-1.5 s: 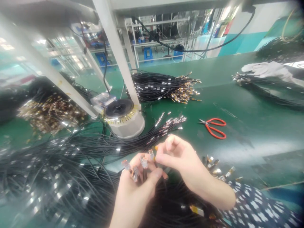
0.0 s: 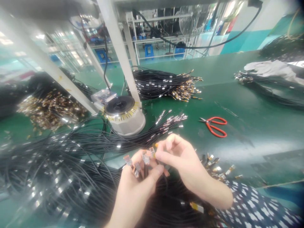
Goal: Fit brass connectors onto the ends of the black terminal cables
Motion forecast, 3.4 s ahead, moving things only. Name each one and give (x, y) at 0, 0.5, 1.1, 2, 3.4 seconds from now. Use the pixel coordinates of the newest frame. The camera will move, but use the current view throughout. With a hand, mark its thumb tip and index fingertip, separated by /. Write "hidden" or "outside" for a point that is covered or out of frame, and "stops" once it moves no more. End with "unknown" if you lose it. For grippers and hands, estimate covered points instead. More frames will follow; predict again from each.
bunch of black cables with metal terminals: (141, 166) (137, 163) (136, 163) (137, 166) (128, 155)
small amber tape piece: (156, 146) (155, 145) (158, 143) (156, 143) (176, 136)
left hand: (162, 162)/(157, 167) (152, 155)/(153, 164) (159, 159)/(154, 162) (161, 169)/(153, 176) (147, 152)/(147, 157)
right hand: (156, 155)/(170, 153) (155, 155)/(168, 154) (157, 152)/(171, 150) (154, 166)/(165, 151) (180, 201)/(169, 171)

